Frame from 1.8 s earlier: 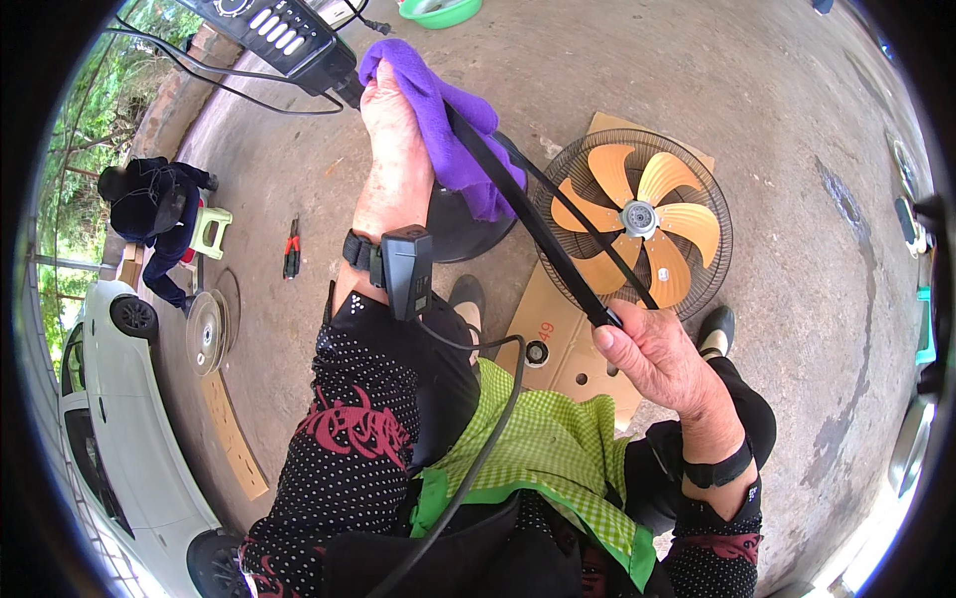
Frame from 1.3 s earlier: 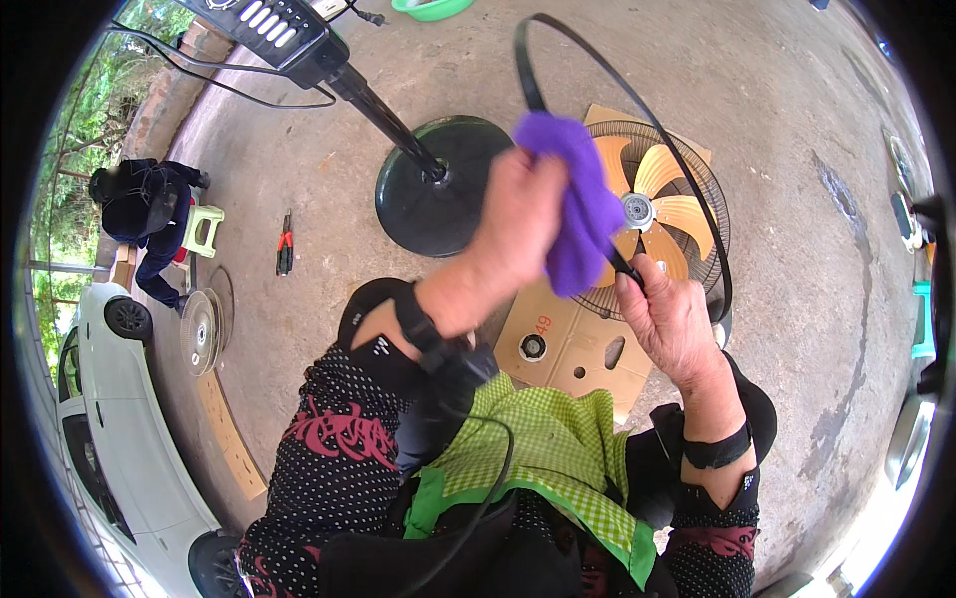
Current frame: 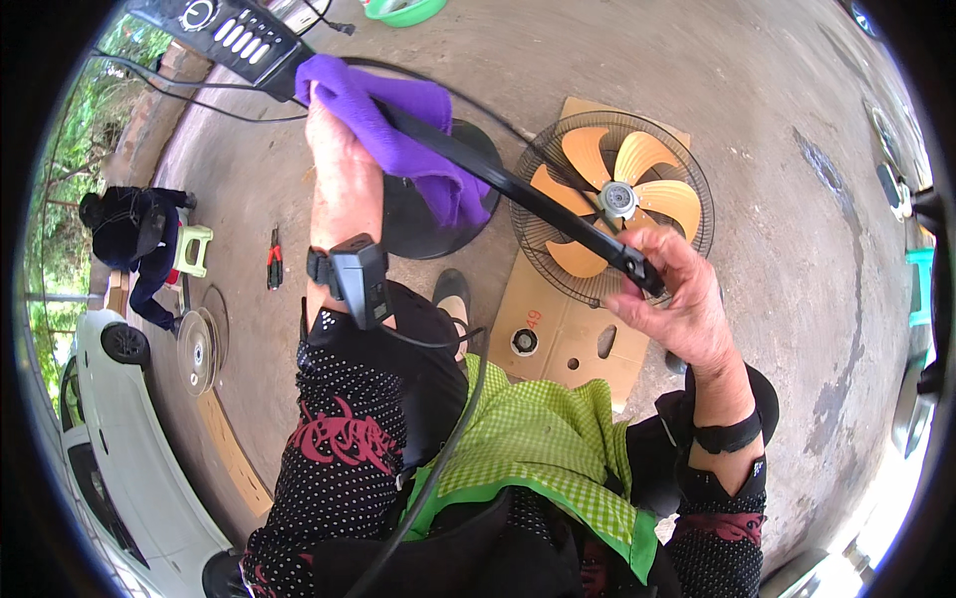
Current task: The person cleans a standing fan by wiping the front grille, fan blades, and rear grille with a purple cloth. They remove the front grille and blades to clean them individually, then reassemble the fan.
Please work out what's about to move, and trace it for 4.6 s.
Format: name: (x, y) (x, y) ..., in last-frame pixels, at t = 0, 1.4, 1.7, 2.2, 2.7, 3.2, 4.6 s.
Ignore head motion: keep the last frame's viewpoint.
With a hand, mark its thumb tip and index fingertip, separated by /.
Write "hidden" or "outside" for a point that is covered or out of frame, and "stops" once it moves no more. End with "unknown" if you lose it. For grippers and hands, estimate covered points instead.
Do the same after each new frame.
purple cloth: (400, 138) (421, 138) (450, 146) (622, 244) (603, 228) (602, 239) (569, 212)
black fan grille rim ring: (500, 179) (545, 203) (551, 207) (610, 176) (615, 175) (621, 182) (589, 190)
left hand: (315, 72)/(332, 69) (340, 66)/(389, 78) (395, 61)/(460, 87) (632, 219)/(644, 221) (595, 178)/(626, 201) (613, 232)/(631, 219) (561, 173)/(594, 180)
right hand: (610, 301)/(621, 245) (650, 318)/(658, 285) (634, 306)/(648, 277) (614, 270)/(643, 241) (613, 261)/(615, 262) (647, 243)/(632, 277) (632, 282)/(619, 309)

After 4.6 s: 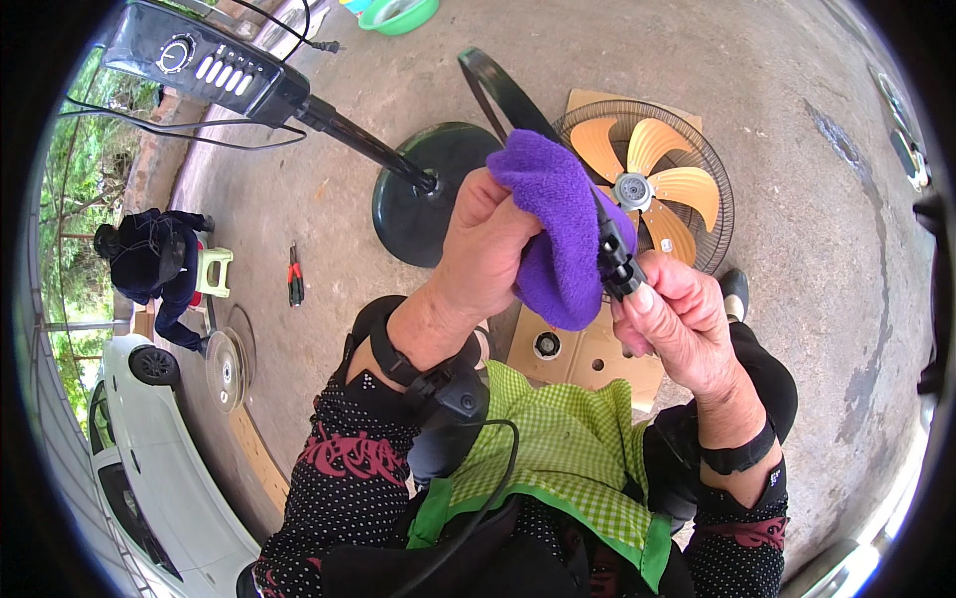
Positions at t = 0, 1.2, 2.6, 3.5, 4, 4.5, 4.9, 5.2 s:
purple cloth: (556, 221) (559, 221) (527, 183) (586, 174) (599, 246) (528, 157) (476, 148) (462, 129)
black fan grille rim ring: (575, 194) (581, 188) (581, 206) (581, 175) (579, 168) (565, 197) (519, 182) (511, 180)
left hand: (543, 179)/(580, 183) (567, 208)/(588, 203) (496, 119)/(524, 117) (571, 131)/(611, 158) (615, 204)/(638, 215) (508, 96)/(534, 114) (396, 67)/(428, 67) (417, 81)/(447, 89)
right hand: (631, 292)/(619, 321) (627, 274)/(621, 308) (613, 261)/(614, 253) (618, 247)/(611, 252) (637, 232)/(622, 246) (611, 269)/(611, 286) (605, 308)/(603, 311) (591, 329)/(591, 313)

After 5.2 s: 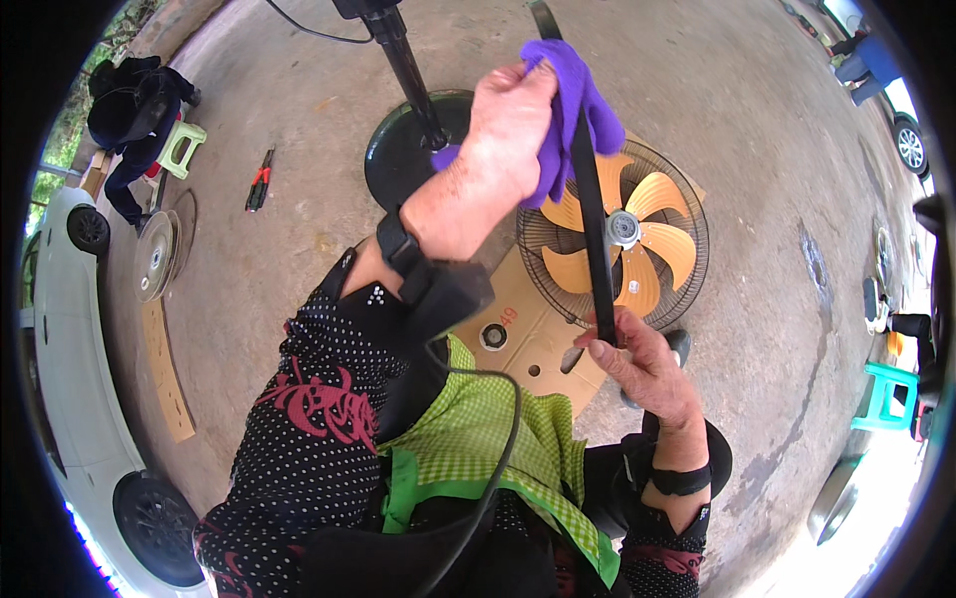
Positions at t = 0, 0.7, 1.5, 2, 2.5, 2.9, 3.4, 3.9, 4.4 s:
purple cloth: (565, 120) (652, 235) (533, 112) (656, 250) (620, 182) (535, 194) (557, 171) (625, 262) (572, 172)
black fan grille rim ring: (587, 187) (624, 192) (580, 196) (615, 198) (620, 244) (600, 240) (582, 233) (609, 219) (581, 210)
left hand: (550, 55)/(574, 79) (658, 208)/(671, 222) (511, 28)/(542, 40) (660, 240)/(666, 248) (632, 125)/(647, 158) (514, 27)/(561, 58) (559, 92)/(580, 119) (636, 235)/(641, 252) (568, 89)/(588, 118)
right hand: (591, 343)/(590, 328) (637, 293)/(608, 315) (598, 324)/(591, 344) (639, 289)/(613, 303) (613, 302)/(612, 323) (605, 339)/(618, 351) (568, 330)/(568, 307) (582, 314)/(584, 315) (566, 324)/(577, 344)

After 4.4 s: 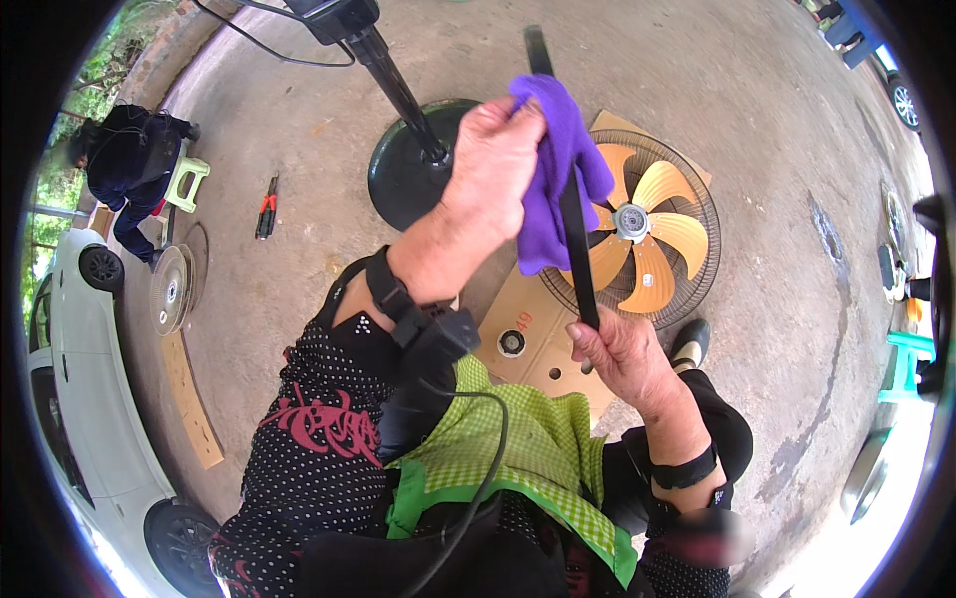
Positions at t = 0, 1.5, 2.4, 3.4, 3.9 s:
purple cloth: (556, 172) (576, 177) (603, 221) (514, 152) (586, 220)
black fan grille rim ring: (571, 209) (579, 208) (597, 206) (539, 192) (589, 198)
left hand: (541, 88)/(564, 115) (576, 119)/(598, 137) (608, 171)/(622, 200) (494, 62)/(515, 73) (596, 167)/(606, 200)
right hand: (570, 325)/(584, 344) (571, 330)/(578, 330) (569, 329)/(567, 306) (569, 356)/(567, 348) (597, 307)/(590, 272)

